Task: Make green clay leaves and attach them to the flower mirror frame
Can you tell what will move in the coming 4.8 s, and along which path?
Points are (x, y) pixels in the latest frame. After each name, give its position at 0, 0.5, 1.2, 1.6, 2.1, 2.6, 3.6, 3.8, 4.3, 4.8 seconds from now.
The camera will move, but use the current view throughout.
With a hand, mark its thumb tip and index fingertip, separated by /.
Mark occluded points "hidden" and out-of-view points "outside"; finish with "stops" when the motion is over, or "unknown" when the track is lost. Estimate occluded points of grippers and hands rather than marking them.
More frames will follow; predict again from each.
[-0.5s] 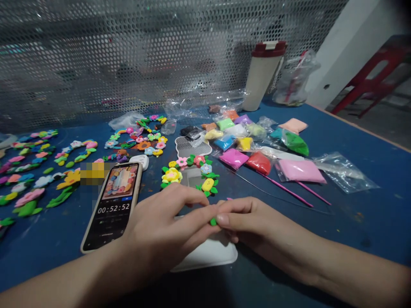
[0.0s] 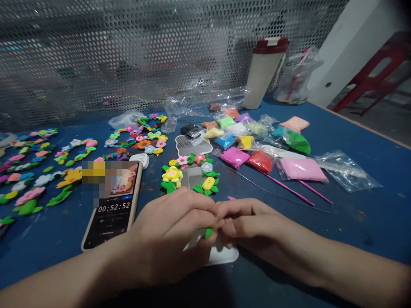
small green clay leaf: (209, 233) (209, 227) (209, 219) (214, 225) (212, 219) (215, 223) (211, 226) (209, 232) (211, 236) (211, 236)
pink plastic sculpting knife: (232, 198) (232, 198) (232, 198) (232, 198) (232, 198) (232, 198) (232, 198) (232, 198) (239, 205) (242, 210)
left hand: (207, 228)/(219, 228) (215, 226)/(223, 224) (211, 213)/(217, 213) (220, 223)/(223, 216) (209, 216)/(213, 213) (210, 221)/(216, 216) (203, 225)/(210, 215) (188, 236)/(197, 233) (194, 259)/(209, 257) (205, 247)/(217, 235)
right hand: (224, 237)/(214, 232) (213, 241)/(204, 235) (218, 220)/(209, 208) (214, 229)/(214, 215) (216, 219)/(213, 221) (231, 227)/(214, 222) (225, 223)/(216, 229) (223, 228)/(219, 236) (242, 210)/(249, 214) (275, 222)/(252, 220)

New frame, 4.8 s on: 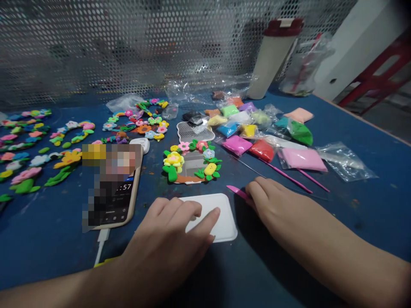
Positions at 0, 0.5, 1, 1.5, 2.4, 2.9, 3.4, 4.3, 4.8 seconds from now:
pink plastic sculpting knife: (242, 194) (239, 191) (222, 213) (215, 215) (217, 219) (223, 200) (225, 208) stops
left hand: (207, 224)/(218, 215) (204, 213)/(219, 218) (204, 223)/(186, 236) (206, 222)/(189, 236) (212, 215)/(192, 223) (212, 215)/(192, 225) (212, 214)/(201, 217) (207, 211)/(215, 212) (208, 211)/(213, 212)
right hand: (275, 204)/(252, 203) (265, 200)/(246, 198) (231, 210)/(228, 223) (236, 218)/(216, 218) (233, 223)/(231, 237) (237, 201)/(229, 210) (258, 206)/(236, 215) (268, 224)/(237, 219) (262, 227)/(234, 223)

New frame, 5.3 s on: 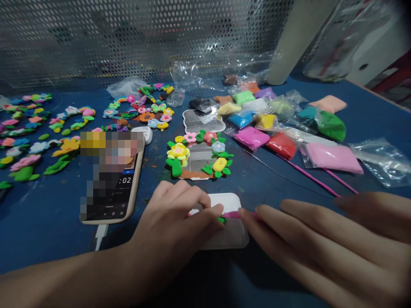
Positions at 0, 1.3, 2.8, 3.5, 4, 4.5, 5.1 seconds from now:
small green clay leaf: (222, 220) (218, 219) (218, 212) (217, 210) stops
pink plastic sculpting knife: hidden (243, 218) (265, 225) (265, 182) (263, 193) (258, 195) (261, 203)
left hand: (217, 215)/(222, 216) (216, 215)/(221, 213) (221, 211)/(219, 213) (221, 212)/(218, 199) (221, 208)/(216, 208) (221, 209)/(214, 208) (216, 209)/(219, 204)

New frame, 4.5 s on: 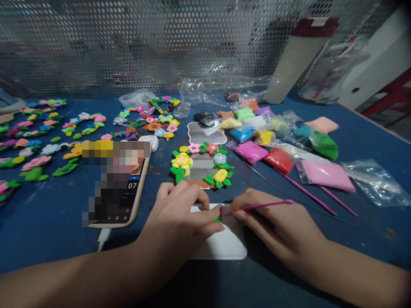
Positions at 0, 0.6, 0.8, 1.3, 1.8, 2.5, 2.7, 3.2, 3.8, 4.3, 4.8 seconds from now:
small green clay leaf: (218, 220) (217, 219) (217, 219) (217, 220) (218, 220) (218, 221) (218, 221) (216, 221) (202, 222) (181, 217) (171, 203)
pink plastic sculpting knife: (257, 206) (261, 214) (260, 215) (265, 212) (264, 222) (283, 262) (283, 250) (280, 246) (276, 241) stops
left hand: (222, 218)/(216, 217) (217, 219)/(220, 214) (218, 218)/(219, 213) (218, 219)/(220, 214) (221, 225)/(221, 213) (222, 218)/(223, 214) (224, 226)/(221, 202) (163, 206)/(185, 202) (176, 231)/(177, 233) (179, 204)/(172, 230) (174, 191)/(169, 212)
right hand: (242, 211)/(232, 221) (243, 216)/(233, 225) (242, 216)/(232, 226) (246, 215)/(235, 224) (242, 221)/(238, 236) (259, 237)/(236, 241) (285, 229)/(245, 224) (230, 223)/(213, 218) (208, 219)/(203, 220) (186, 219)/(183, 212) (201, 225)/(179, 206)

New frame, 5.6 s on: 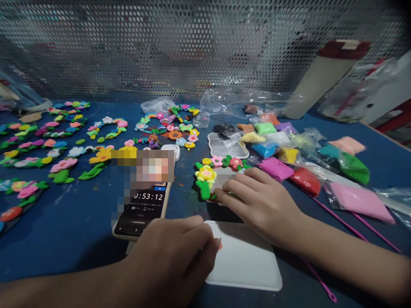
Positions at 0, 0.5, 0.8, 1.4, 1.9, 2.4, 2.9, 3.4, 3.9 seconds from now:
left hand: (213, 238)/(199, 263) (214, 241)/(204, 263) (214, 241)/(205, 263) (214, 240)/(197, 264) (210, 230)/(195, 256) (221, 241)/(200, 262) (217, 231)/(198, 253) (208, 149)/(210, 146) (214, 141)/(211, 140)
right hand: (224, 197)/(218, 196) (220, 195)/(220, 197) (219, 194)/(220, 195) (226, 208)/(216, 205) (226, 208)/(216, 206) (229, 209)/(218, 207) (228, 206)/(216, 204) (272, 183)/(278, 162) (251, 204)/(259, 158)

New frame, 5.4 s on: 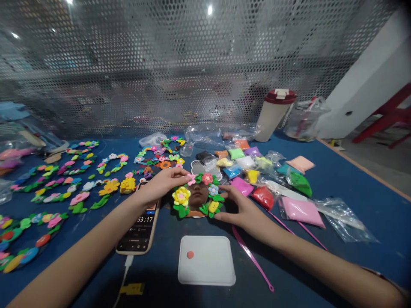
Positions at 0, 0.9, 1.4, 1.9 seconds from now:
left hand: (196, 178)/(195, 180) (197, 188)/(198, 175) (194, 177)/(196, 184) (188, 175)/(193, 178)
right hand: (215, 214)/(215, 189) (215, 207)/(217, 196) (213, 209)/(214, 205) (213, 204)/(213, 197)

